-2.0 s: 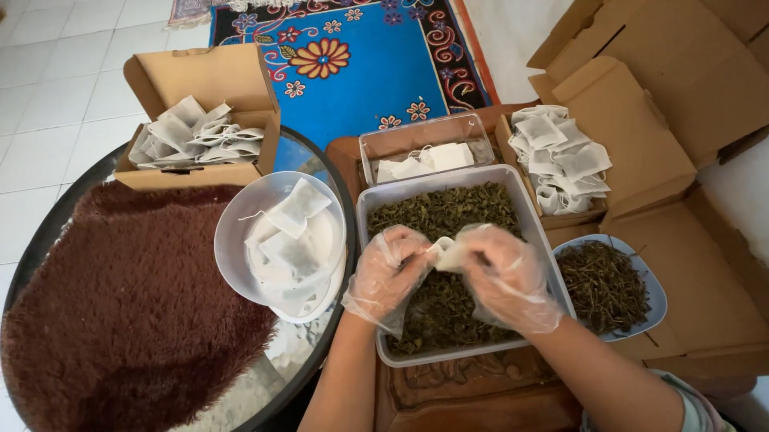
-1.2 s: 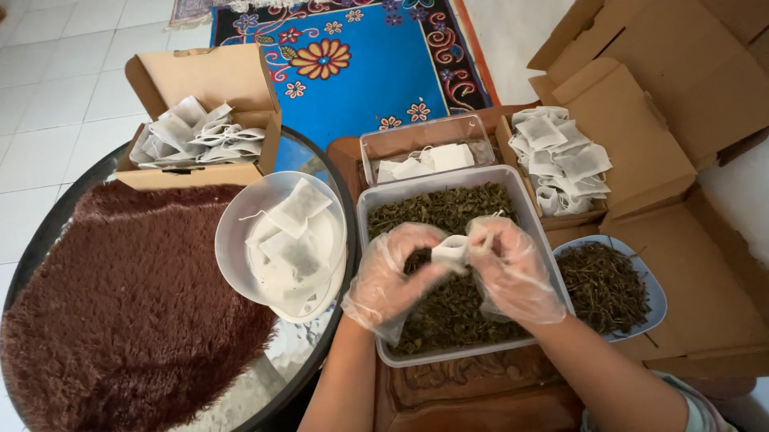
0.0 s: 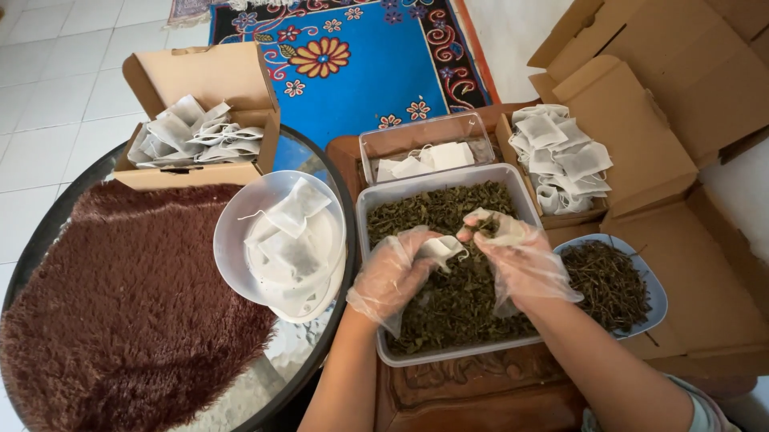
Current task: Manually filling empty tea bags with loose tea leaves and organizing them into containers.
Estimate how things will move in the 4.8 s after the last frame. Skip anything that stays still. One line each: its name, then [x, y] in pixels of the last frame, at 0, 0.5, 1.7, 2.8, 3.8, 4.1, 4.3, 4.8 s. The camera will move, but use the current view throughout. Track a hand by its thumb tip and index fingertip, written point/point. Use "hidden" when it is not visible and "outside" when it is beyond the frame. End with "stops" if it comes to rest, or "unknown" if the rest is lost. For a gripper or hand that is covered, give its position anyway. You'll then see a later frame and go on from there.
left hand: [437, 261]/[446, 238] [444, 271]/[450, 249] [441, 262]/[444, 245] [438, 259]/[443, 238] [442, 260]/[446, 240] [431, 260]/[436, 250] [436, 263]/[439, 253] [432, 257]/[438, 258]
right hand: [487, 243]/[471, 221] [472, 245]/[464, 221] [472, 247]/[474, 236] [466, 247]/[471, 240] [446, 260]/[450, 262] [449, 261]/[446, 248] [452, 250]/[447, 226] [454, 254]/[454, 248]

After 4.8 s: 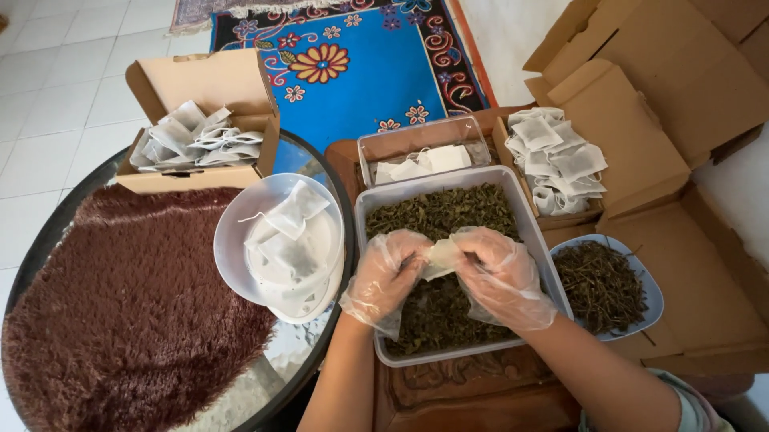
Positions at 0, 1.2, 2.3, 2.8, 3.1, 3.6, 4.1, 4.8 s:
white drawstring tea bag: [437, 258] [437, 257] [433, 259] [434, 260] [430, 247] stops
left hand: [428, 258]/[434, 259] [426, 252]/[436, 251] [427, 259]/[435, 245] [435, 274]/[439, 247] [430, 261]/[433, 240] [416, 256]/[429, 240] stops
right hand: [450, 255]/[450, 249] [443, 257]/[455, 259] [449, 265]/[442, 252] [453, 251]/[457, 239] [441, 268]/[448, 259] [440, 338]/[425, 314] [439, 320]/[440, 325] [421, 295]/[418, 304]

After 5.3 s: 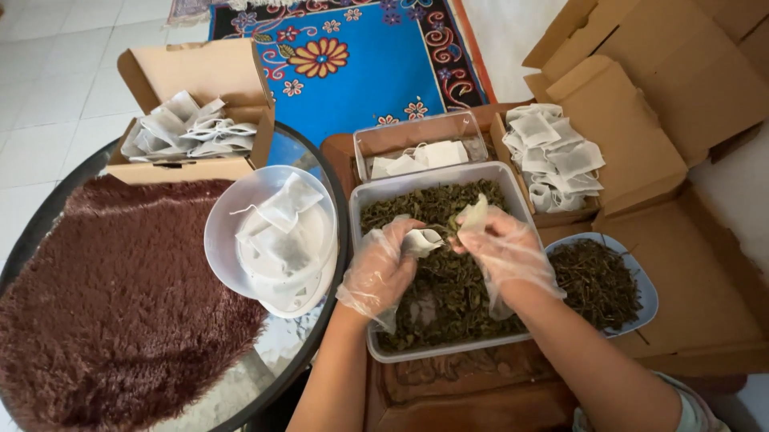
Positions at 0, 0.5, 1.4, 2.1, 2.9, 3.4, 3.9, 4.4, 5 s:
white drawstring tea bag: [422, 241] [419, 246] [427, 251] [420, 247] [434, 254] [431, 253] [422, 242] [427, 247] [432, 248]
left hand: [412, 256]/[425, 226] [413, 259]/[426, 228] [429, 272]/[437, 233] [425, 264]/[431, 230] [433, 275]/[444, 245] [428, 267]/[440, 234] [429, 259]/[432, 222] [433, 265]/[440, 230] [433, 260]/[441, 238]
right hand: [469, 248]/[469, 232] [456, 244]/[454, 235] [451, 260]/[448, 253] [457, 243]/[462, 234] [449, 248]/[446, 255] [440, 252]/[442, 261] [437, 253]/[435, 238] [438, 251]/[438, 242] [439, 254]/[446, 252]

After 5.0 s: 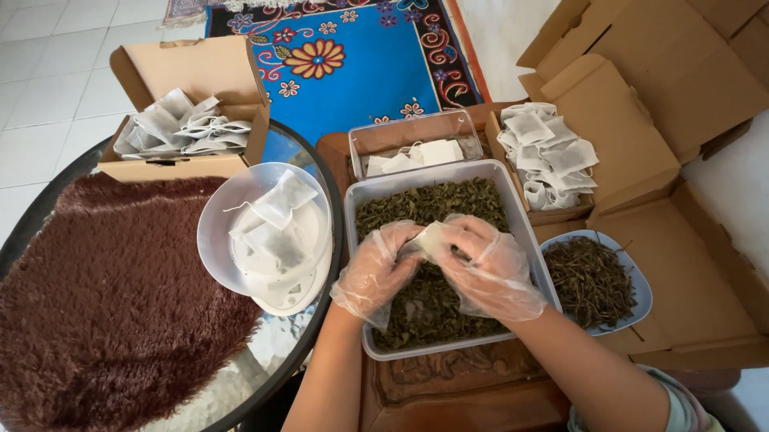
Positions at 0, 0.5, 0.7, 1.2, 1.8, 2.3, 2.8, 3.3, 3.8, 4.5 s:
white drawstring tea bag: [425, 242] [422, 251] [425, 251] [415, 253] [421, 246] [423, 252] [423, 252] [432, 241] [431, 236] [266, 244]
left hand: [427, 255]/[434, 232] [433, 260]/[436, 237] [426, 252]/[431, 247] [414, 250]/[425, 249] [423, 261]/[431, 237] [423, 266]/[430, 245] [422, 264]/[433, 245] [428, 265]/[425, 251] [429, 263]/[413, 262] [312, 203]/[284, 213]
right hand: [432, 248]/[439, 246] [427, 258]/[431, 260] [429, 250]/[437, 260] [430, 260]/[427, 262] [436, 250]/[437, 250] [427, 255]/[422, 254] [430, 256]/[433, 259] [446, 242]/[445, 244] [438, 239]/[444, 231] [294, 230]/[289, 213]

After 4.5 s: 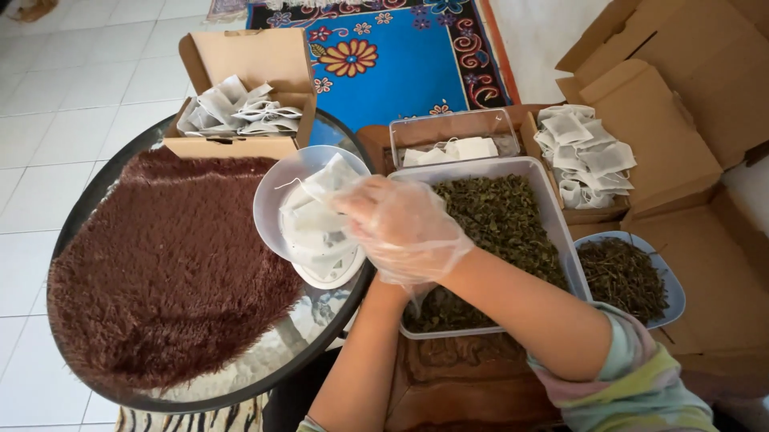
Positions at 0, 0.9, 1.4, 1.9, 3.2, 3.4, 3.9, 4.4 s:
white drawstring tea bag: [322, 216] [341, 214] stops
left hand: [376, 177]/[350, 184] [443, 259]/[434, 272] [446, 254]/[432, 268] [450, 259]/[434, 271] [456, 236]/[442, 236] [454, 233]/[447, 227] [449, 242]/[452, 235] [456, 224]/[467, 212]
right hand: [367, 196]/[362, 180] [444, 293]/[459, 251] [448, 285]/[459, 256] [449, 286]/[461, 262] [451, 235]/[451, 220] [448, 237]/[448, 207] [445, 230]/[438, 208] [453, 253]/[460, 243]

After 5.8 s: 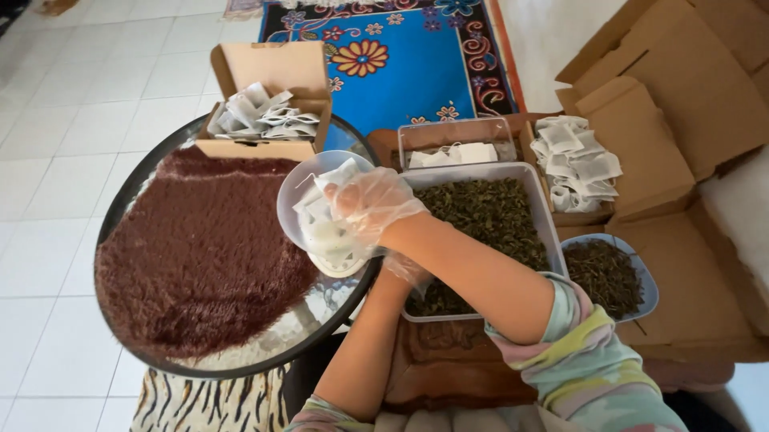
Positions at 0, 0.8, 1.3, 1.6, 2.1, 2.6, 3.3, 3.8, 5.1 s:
white drawstring tea bag: [336, 202] [558, 154] [571, 146] [571, 146] [571, 146] hidden hidden hidden hidden
filled white tea bag with string: [338, 175] [338, 175] [338, 175] [323, 176] [446, 116] [587, 128] [575, 137] [554, 143] [564, 139]
left hand: [440, 191]/[433, 206] [454, 242]/[442, 248] [447, 242]/[436, 246] [444, 241]/[433, 244] [454, 243]/[442, 248] [455, 242]/[441, 251] [459, 246]/[442, 253] [461, 250]/[446, 251] [452, 238]/[440, 237]
right hand: [344, 184]/[349, 176] [533, 120]/[550, 119] [357, 186]/[336, 183] [337, 194]/[327, 187] [451, 114]/[451, 117] [581, 111]/[586, 122] [567, 156]/[571, 139] [545, 151]/[551, 141] [316, 196]/[318, 187]

